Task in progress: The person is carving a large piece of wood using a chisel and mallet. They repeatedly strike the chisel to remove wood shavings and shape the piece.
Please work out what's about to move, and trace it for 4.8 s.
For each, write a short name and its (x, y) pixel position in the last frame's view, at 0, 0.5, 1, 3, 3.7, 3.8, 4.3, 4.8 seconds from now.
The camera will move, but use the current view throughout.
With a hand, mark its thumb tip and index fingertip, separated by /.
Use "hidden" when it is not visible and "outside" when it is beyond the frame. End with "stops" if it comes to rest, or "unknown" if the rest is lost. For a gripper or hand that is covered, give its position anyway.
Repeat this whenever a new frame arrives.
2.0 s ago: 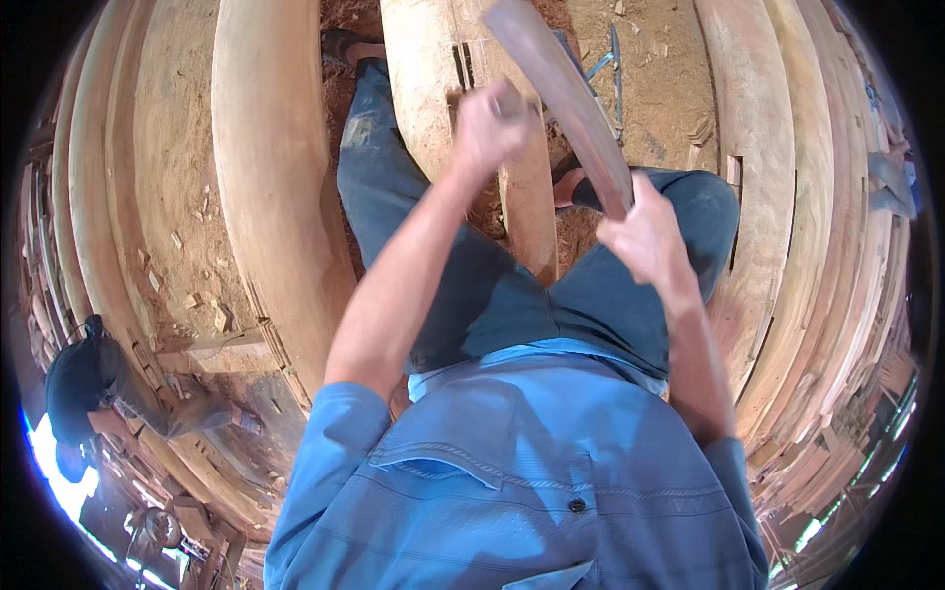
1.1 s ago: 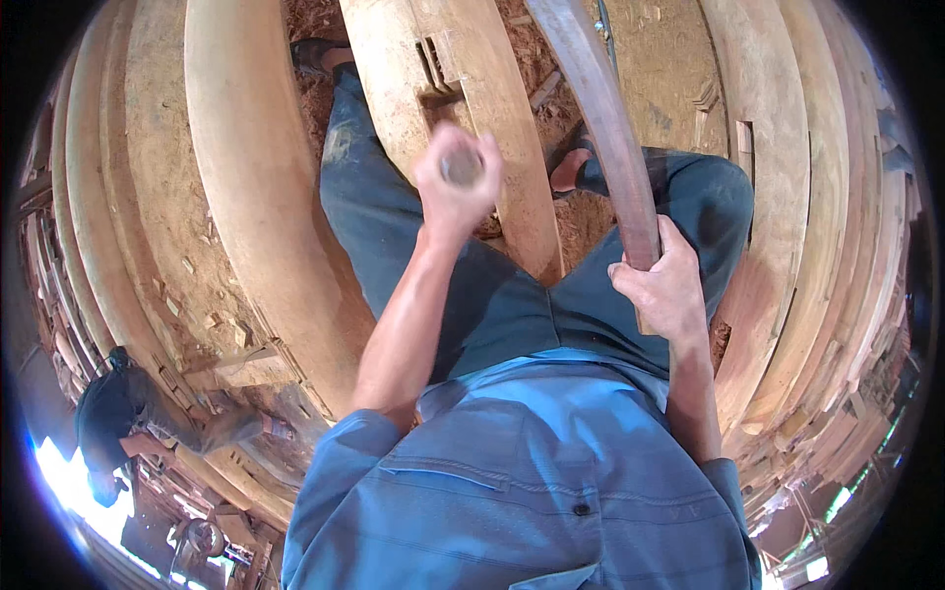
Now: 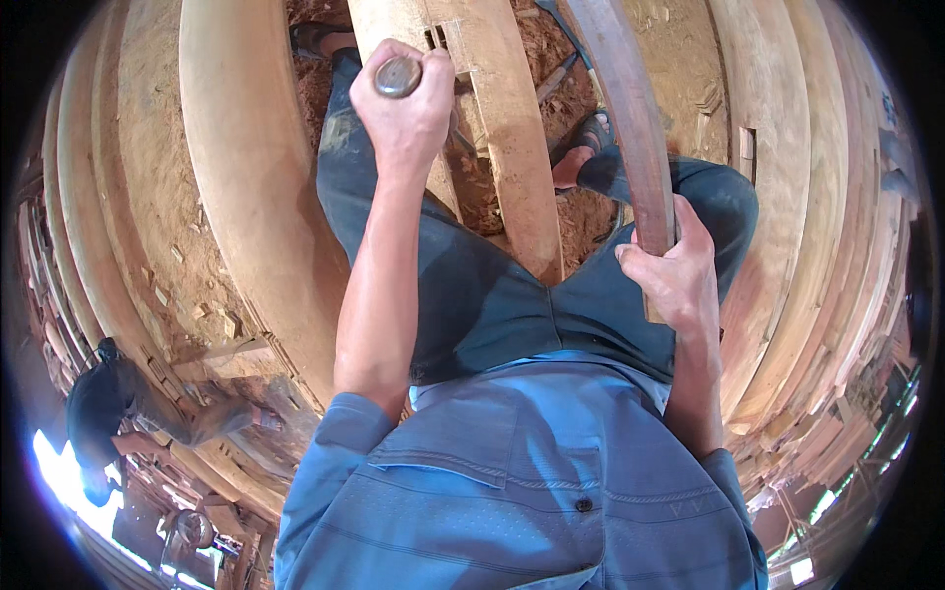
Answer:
chisel with round wooden handle: (399, 78) (444, 59) (445, 61) (443, 50) (460, 48) (448, 50) (445, 55) (474, 109)
long dark wooden mallet club: (638, 133) (640, 137) (494, 36) (689, 6) (674, 14) (671, 16) (840, 107) (554, 86)
left hand: (442, 55)/(430, 77) (477, 49)/(463, 67) (490, 48)/(482, 52) (481, 46)/(471, 58) (490, 47)/(477, 63) (485, 51)/(477, 64) (487, 52)/(473, 68) (509, 120)/(498, 121)
right hand: (627, 251)/(644, 218) (631, 262)/(650, 226) (626, 166)/(644, 125) (661, 71)/(684, 42) unknown

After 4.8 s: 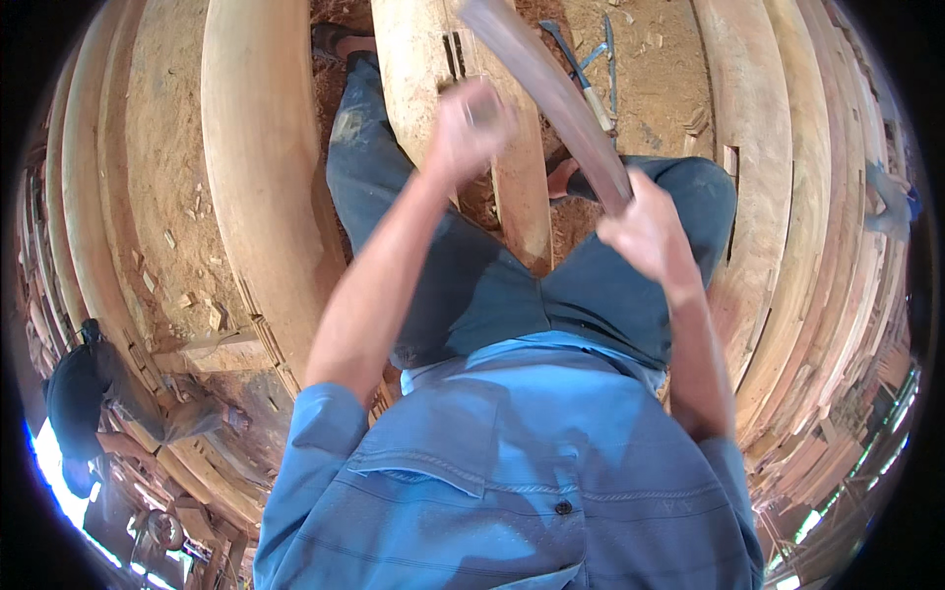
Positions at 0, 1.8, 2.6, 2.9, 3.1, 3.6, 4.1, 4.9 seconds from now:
chisel with round wooden handle: (481, 108) (418, 120) (457, 77) (473, 84) (469, 76) (508, 181) (396, 134) (487, 276)
long dark wooden mallet club: (554, 91) (731, 131) (767, 73) (530, 83) (682, 74) (562, 119) (688, 184) (660, 178)
left hand: (511, 119)/(502, 120) (453, 98)/(444, 120) (488, 70)/(472, 87) (505, 80)/(493, 89) (498, 73)/(485, 91) (531, 188)/(517, 183) (439, 103)/(430, 124) (514, 244)/(500, 255)
right hand: (611, 221)/(619, 193) (683, 261)/(702, 231) (783, 54)/(794, 7) (624, 188)/(632, 147) (650, 152)/(667, 115) (631, 227)/(639, 197) (682, 290)/(694, 275) (671, 283)/(687, 269)

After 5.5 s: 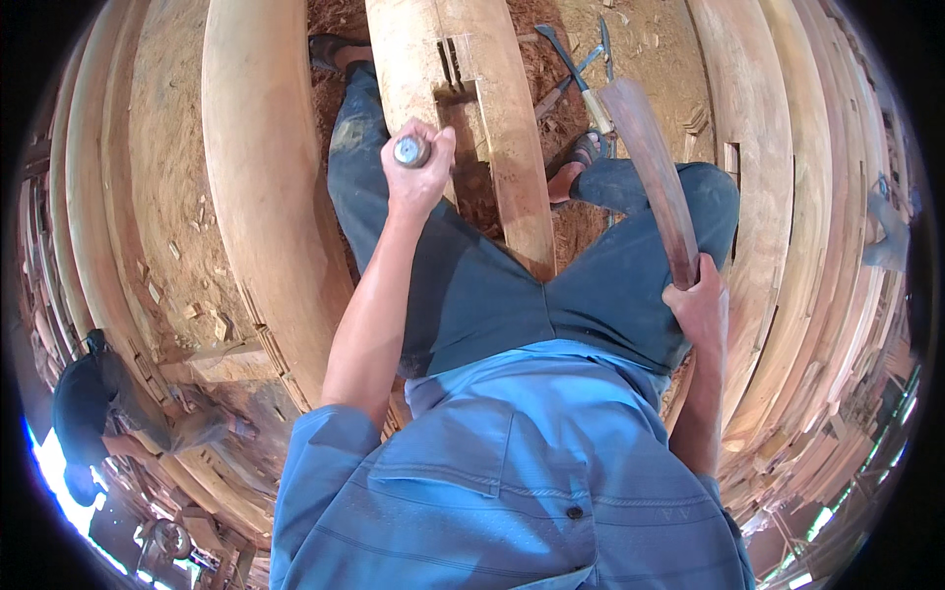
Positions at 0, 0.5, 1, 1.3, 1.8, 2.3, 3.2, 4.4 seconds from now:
chisel with round wooden handle: (412, 152) (399, 74) (425, 56) (437, 45) (430, 35) (430, 37) (422, 59) (444, 104)
long dark wooden mallet club: (659, 180) (650, 176) (652, 172) (664, 132) outside (771, 17) (587, 105) (454, 41)
left hand: (448, 130)/(435, 147) (435, 59)/(424, 79) (459, 51)/(450, 67) (476, 46)/(460, 64) (466, 42)/(454, 54) (467, 46)/(455, 56) (460, 55)/(445, 69) (465, 42)/(463, 39)
right hand: (675, 287)/(690, 273) (673, 286)/(688, 269) (672, 284)/(687, 267) (670, 263)/(690, 243) (585, 54)/(599, 29) outside (620, 236)/(628, 210) (598, 128)/(593, 93)

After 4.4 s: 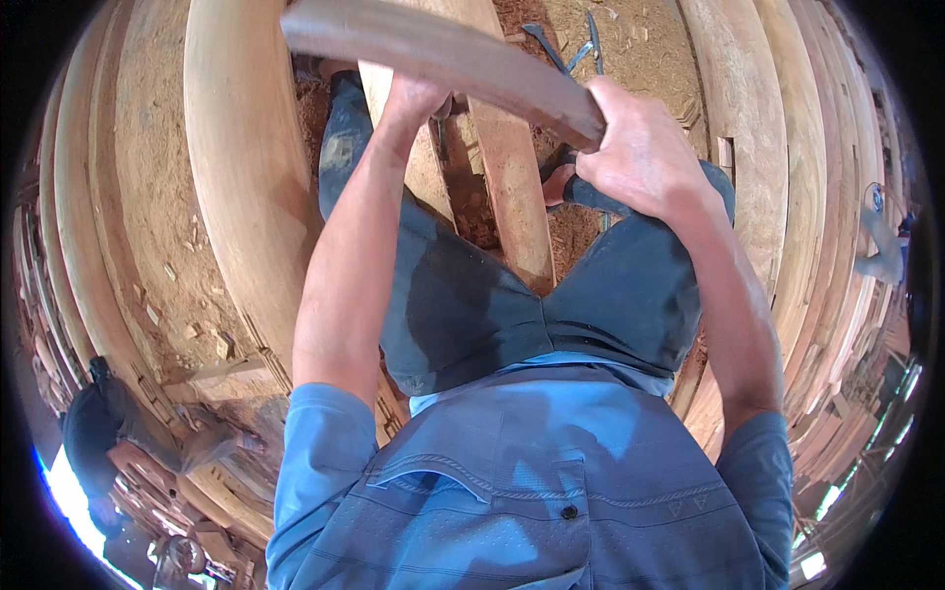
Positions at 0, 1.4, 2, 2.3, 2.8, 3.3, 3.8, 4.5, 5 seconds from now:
chisel with round wooden handle: (440, 118) (419, 50) (425, 47) (469, 252) (425, 57) (421, 58) (393, 61) (416, 56) (431, 58)
long dark wooden mallet club: (450, 56) (472, 30) (541, 17) (582, 107) (727, 123) (651, 121) (774, 109) (538, 47) (456, 33)
left hand: (460, 53)/(457, 49) (453, 55)/(449, 67) (459, 53)/(449, 63) (496, 211)/(486, 222) (465, 53)/(459, 70) (456, 54)/(448, 73) (427, 50)/(424, 69) (448, 55)/(443, 69) (463, 50)/(462, 60)
right hand: (602, 146)/(596, 108) (593, 136)/(582, 111) (586, 89)/(588, 53) (619, 243)/(624, 208) (653, 244)/(666, 207) (630, 245)/(640, 200) (682, 201)/(695, 165) (596, 135)/(598, 88) (584, 113)/(585, 80)

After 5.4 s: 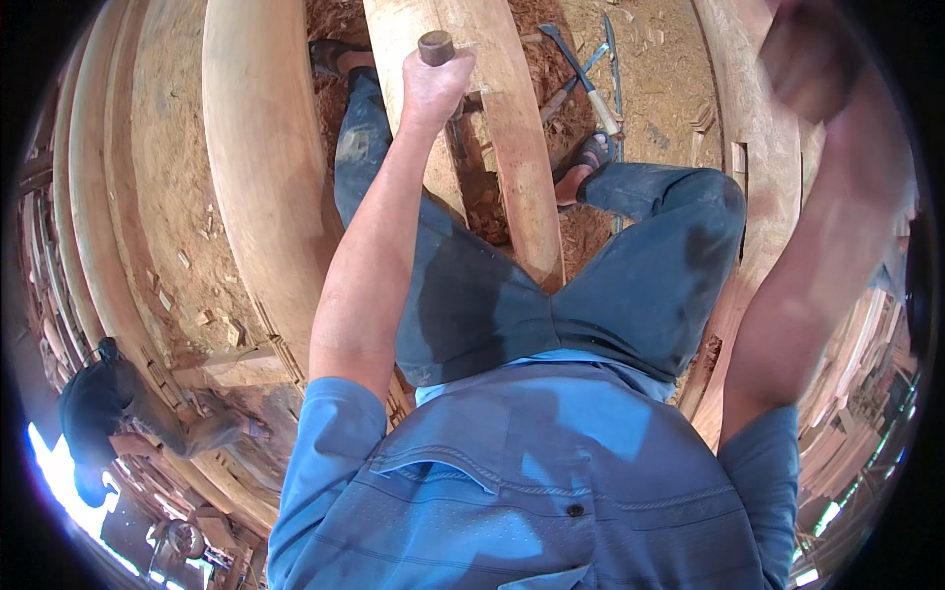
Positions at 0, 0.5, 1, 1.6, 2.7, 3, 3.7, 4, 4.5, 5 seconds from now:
chisel with round wooden handle: (437, 52) (497, 174) (394, 73) (431, 76) (476, 148) (475, 167) (403, 75) (417, 92) stops
long dark wooden mallet club: (809, 62) (556, 115) (607, 134) (829, 148) (524, 86) (608, 156) (730, 136) (798, 94) (725, 104) (505, 84)
left hand: (471, 53)/(468, 66) (519, 164)/(509, 175) (437, 54)/(426, 72) (466, 66)/(457, 85) (502, 142)/(493, 145) (512, 151)/(499, 151) (435, 60)/(424, 72) (448, 78)/(437, 89) (460, 93)/(449, 102) (463, 86)/(454, 103)
right hand: (710, 57)/(714, 1) (630, 221)/(638, 190) (630, 260)/(643, 234) (784, 116)/(776, 117) (611, 203)/(619, 175) (623, 274)/(632, 248) (691, 202)/(709, 156) (667, 118)/(670, 65) (668, 144)/(689, 59) (603, 184)/(610, 157)

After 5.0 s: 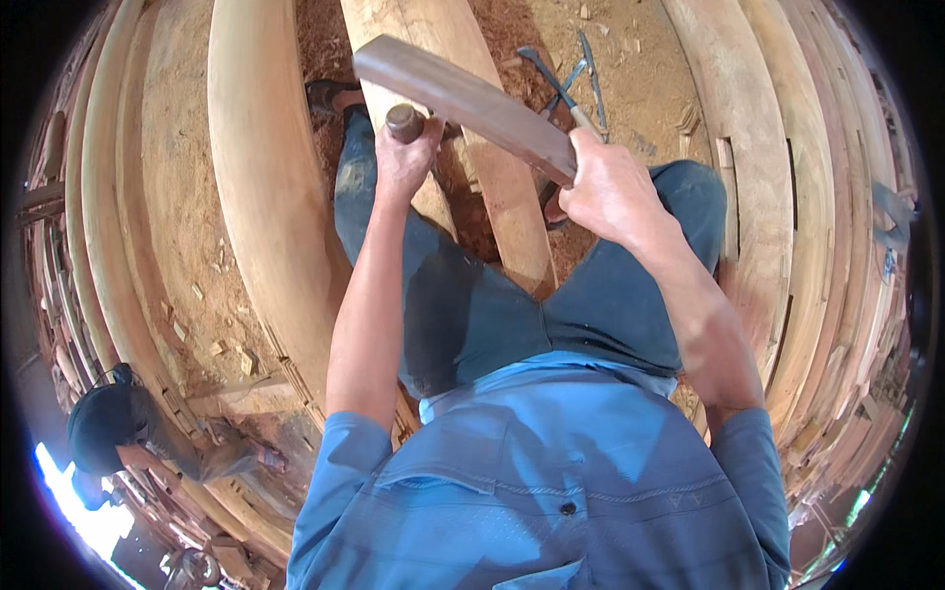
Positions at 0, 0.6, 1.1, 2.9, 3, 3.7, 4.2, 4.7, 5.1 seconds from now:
chisel with round wooden handle: (405, 125) (404, 139) (420, 186) (415, 90) (418, 88) (454, 233) (408, 100) (427, 88) (410, 98)
long dark wooden mallet club: (472, 106) (426, 113) (557, 178) outside (702, 27) (558, 174) (575, 120) (575, 44) (577, 58)
left hand: (439, 115)/(433, 132) (438, 117)/(429, 131) (464, 180)/(428, 178) (441, 83)/(434, 99) (443, 83)/(436, 98) (482, 210)/(472, 220) (432, 82)/(423, 103) (446, 84)/(439, 89) (432, 94)/(429, 103)
right hand: (578, 187)/(582, 161) (554, 156)/(552, 131) (589, 282)/(600, 260) (616, 55)/(624, 29) outside (600, 286)/(610, 266) (603, 229)/(610, 202) (580, 106)/(581, 77) (582, 119)/(585, 75)

